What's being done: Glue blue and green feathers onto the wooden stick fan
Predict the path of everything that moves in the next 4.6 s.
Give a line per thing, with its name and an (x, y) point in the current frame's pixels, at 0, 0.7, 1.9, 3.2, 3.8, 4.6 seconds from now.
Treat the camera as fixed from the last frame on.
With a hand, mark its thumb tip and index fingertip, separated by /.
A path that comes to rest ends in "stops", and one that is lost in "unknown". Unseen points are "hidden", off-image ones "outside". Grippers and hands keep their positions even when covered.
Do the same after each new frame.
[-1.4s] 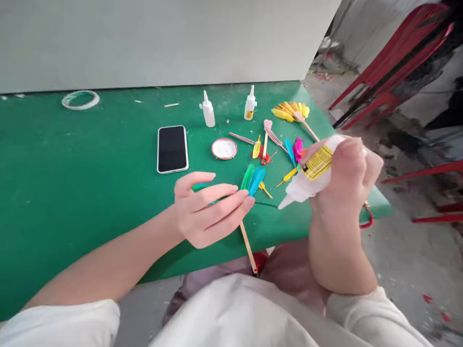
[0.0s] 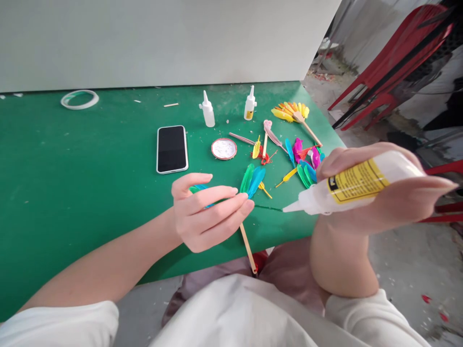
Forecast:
glue bottle with yellow label: (354, 183) (324, 179) (331, 172) (303, 184) (332, 137) (283, 161)
green feather: (263, 207) (264, 215) (263, 209) (264, 216) (239, 182) (217, 197)
left hand: (243, 204)/(250, 215) (241, 216)/(247, 232) (237, 203)/(249, 213) (243, 213)/(259, 229) (228, 184)/(234, 180) (216, 191)/(221, 181)

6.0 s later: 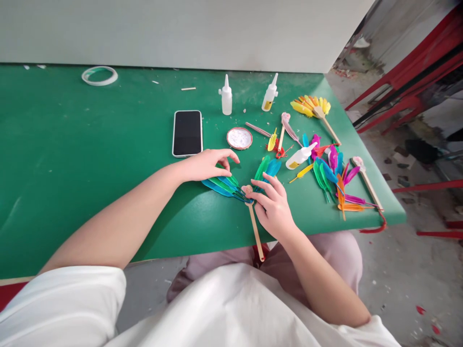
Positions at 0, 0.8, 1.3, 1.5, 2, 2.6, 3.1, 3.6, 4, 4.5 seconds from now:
green feather: (231, 181) (231, 182) (226, 178) (226, 178) (230, 183) (230, 183) (231, 182) (223, 174) stops
left hand: (233, 174)/(238, 164) (228, 176)/(237, 167) (227, 164)/(234, 159) (230, 169)/(235, 162) (232, 179)/(239, 172) (232, 178)/(237, 175) (231, 175)/(234, 174) (236, 198)/(242, 188) (240, 205)/(242, 187) (237, 194)/(242, 183)

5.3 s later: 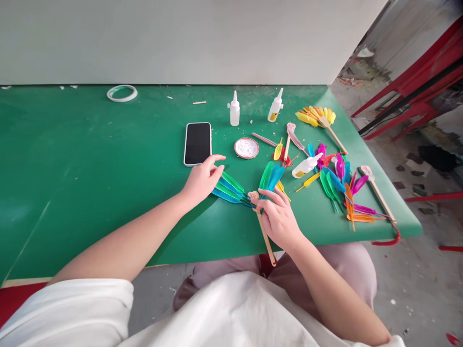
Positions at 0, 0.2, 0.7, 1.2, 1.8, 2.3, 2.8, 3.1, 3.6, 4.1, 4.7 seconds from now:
green feather: (232, 181) (232, 182) (236, 185) (236, 186) (236, 186) (238, 190) (229, 183) (230, 183) (226, 182) (221, 178) (221, 178)
left hand: (225, 167)/(226, 160) (232, 177)/(230, 161) (235, 182)/(235, 180) (235, 183)/(235, 181) (235, 182)/(235, 181) (240, 198)/(247, 191) (251, 220)/(252, 207) (251, 221)/(252, 209) (250, 215)/(254, 202) (248, 208)/(253, 198) (252, 209)/(253, 200)
right hand: (264, 210)/(255, 212) (265, 209)/(255, 211) (265, 209)/(255, 211) (264, 208)/(256, 213) (271, 207)/(258, 205) (266, 207)/(255, 198) stops

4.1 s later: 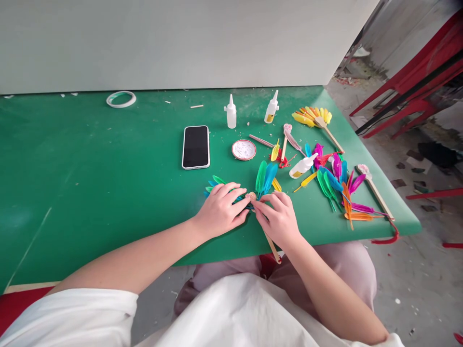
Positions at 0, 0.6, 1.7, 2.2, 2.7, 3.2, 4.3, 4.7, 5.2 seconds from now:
green feather: (219, 180) (219, 181) (219, 182) (220, 182) (221, 184) (227, 184) (226, 183) (230, 183) (230, 183)
blue feather: (333, 181) (333, 181) (333, 181) (333, 181) (333, 181) (333, 181) (331, 179) (360, 161) (387, 152)
left hand: (246, 209)/(251, 199) (250, 210)/(251, 201) (241, 209)/(253, 205) (243, 212)/(254, 207) (249, 213)/(259, 203) (255, 214)/(263, 204) (255, 214)/(265, 207) (256, 235)/(271, 234) (256, 237)/(271, 236)
right hand: (258, 208)/(251, 202) (257, 207)/(251, 201) (262, 210)/(254, 207) (260, 210)/(250, 208) (276, 205)/(269, 203) (341, 191)/(341, 188) (339, 187)/(344, 187) (354, 175)/(355, 176) (371, 164)/(374, 162)

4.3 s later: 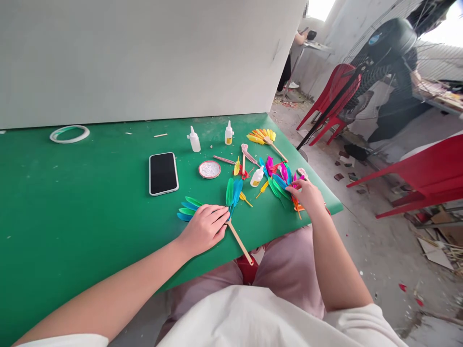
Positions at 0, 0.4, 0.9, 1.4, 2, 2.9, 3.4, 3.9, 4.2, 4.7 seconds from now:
wooden stick fan with blue and green feathers: (229, 221) (227, 221) (227, 222) (222, 222) (218, 226) stops
blue feather: (281, 183) (296, 167) (308, 159) (266, 191) (235, 193) (234, 193) (230, 195) (230, 192) (231, 190) (241, 213)
left hand: (225, 224)/(233, 216) (228, 242)/(240, 238) (228, 244)/(241, 240) (223, 246)/(232, 245) (218, 237)/(223, 228) (218, 235)/(223, 226) (219, 233)/(224, 220) (219, 233)/(224, 221) (216, 230)/(223, 219) (182, 192)/(186, 176)
right hand: (288, 188)/(292, 187) (294, 177)/(297, 178) (301, 168)/(304, 166) (260, 197)/(265, 197) (230, 194)/(235, 200) (230, 195)/(234, 200) (231, 193)/(234, 192) (234, 188)/(235, 178) (231, 187)/(231, 174) (234, 213)/(231, 204)

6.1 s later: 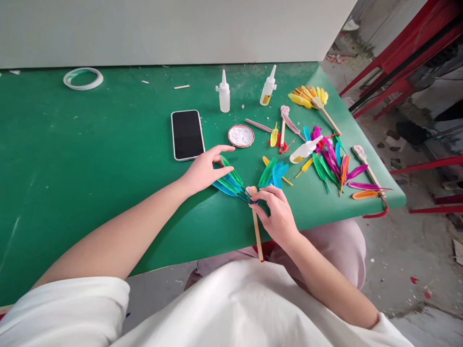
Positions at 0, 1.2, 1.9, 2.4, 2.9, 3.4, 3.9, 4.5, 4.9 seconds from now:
green feather: (232, 172) (237, 184) (237, 183) (237, 184) (237, 184) (238, 184) (237, 183) (230, 177) (233, 180)
left hand: (232, 169)/(234, 150) (234, 181)/(232, 182) (234, 180)/(231, 182) (234, 180)/(230, 181) (235, 181)/(231, 183) (235, 181)/(231, 183) (235, 181)/(231, 182) (226, 160)/(230, 156) (233, 177)/(233, 160)
right hand: (256, 204)/(251, 197) (258, 196)/(256, 188) (258, 197)/(254, 190) (261, 197)/(261, 187) (272, 204)/(259, 191) (269, 205)/(255, 192) (268, 206)/(254, 190) (261, 199)/(254, 187) (263, 198)/(254, 187)

